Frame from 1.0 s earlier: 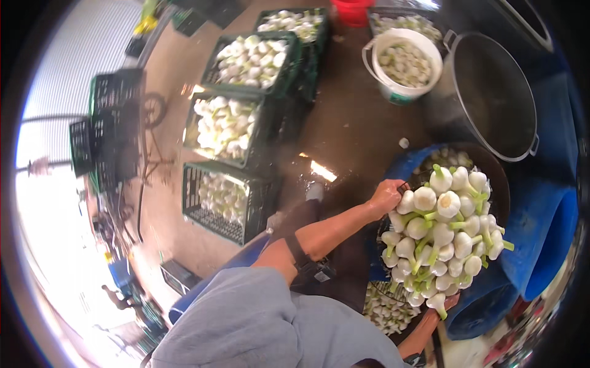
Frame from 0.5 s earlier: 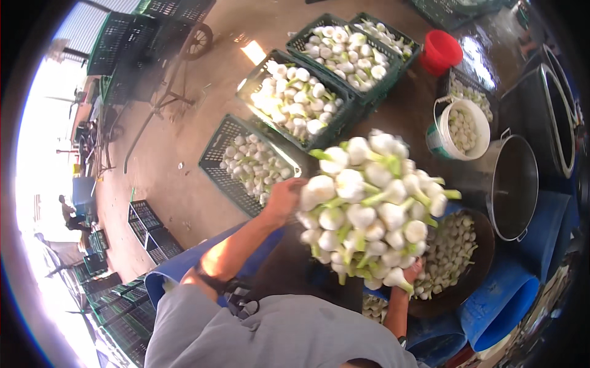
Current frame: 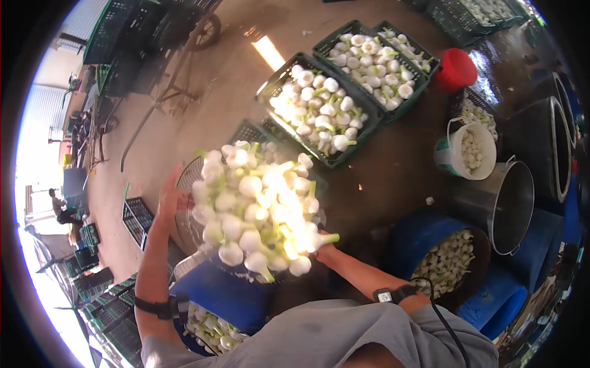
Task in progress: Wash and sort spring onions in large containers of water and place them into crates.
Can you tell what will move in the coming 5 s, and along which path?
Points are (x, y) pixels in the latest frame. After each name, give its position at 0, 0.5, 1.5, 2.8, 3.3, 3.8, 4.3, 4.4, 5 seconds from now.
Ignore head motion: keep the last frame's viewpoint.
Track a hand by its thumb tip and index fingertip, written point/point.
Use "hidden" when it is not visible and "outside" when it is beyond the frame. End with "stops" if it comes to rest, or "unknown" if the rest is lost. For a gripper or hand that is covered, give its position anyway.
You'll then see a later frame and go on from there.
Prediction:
round wire strainer tray: (242, 216) (229, 210) (436, 242) hidden hidden hidden hidden hidden hidden
heap of white spring onions: (258, 210) (260, 181) stops
white onion bulb with green stem: hidden (354, 202) (354, 202) (360, 205) (394, 185) (423, 203) (404, 195) (401, 194) (409, 197)
white onion bulb with short stem: (430, 201) (430, 201) (430, 201) (430, 201) (430, 201) (430, 201) (410, 186) (406, 180) (399, 184)
left hand: (185, 190)/(192, 174) (194, 148)/(194, 154) (364, 203)/(363, 195) (363, 252)/(362, 249) (381, 237)/(384, 236) (385, 233)/(386, 230) (387, 216)/(387, 207) (384, 199)/(378, 192) (385, 189)/(390, 191)
right hand: (302, 235)/(298, 231) (282, 248)/(277, 250) (416, 289)/(416, 284) (354, 207)/(359, 205) (394, 191)/(390, 187) (425, 199)/(431, 202) (407, 195)/(412, 190) (398, 195)/(405, 184) (400, 203)/(401, 195)

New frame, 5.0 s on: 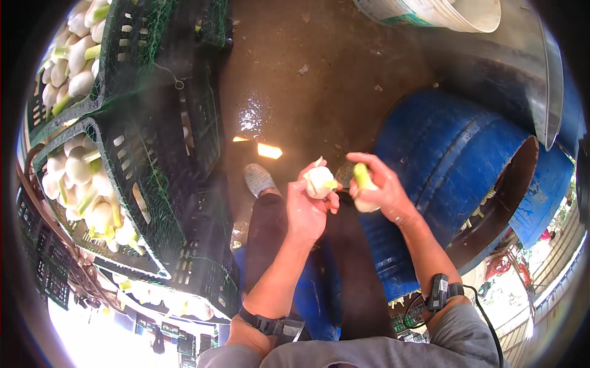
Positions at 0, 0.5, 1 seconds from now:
white onion bulb with green stem: (366, 196) (354, 214) (314, 231)
white onion bulb with short stem: (319, 182) (329, 195) (356, 171)
left hand: (304, 179)/(322, 164) (324, 181)/(327, 173) (300, 184)/(301, 184)
right hand: (355, 196)/(349, 163) (340, 207)/(344, 197) (385, 179)/(381, 170)

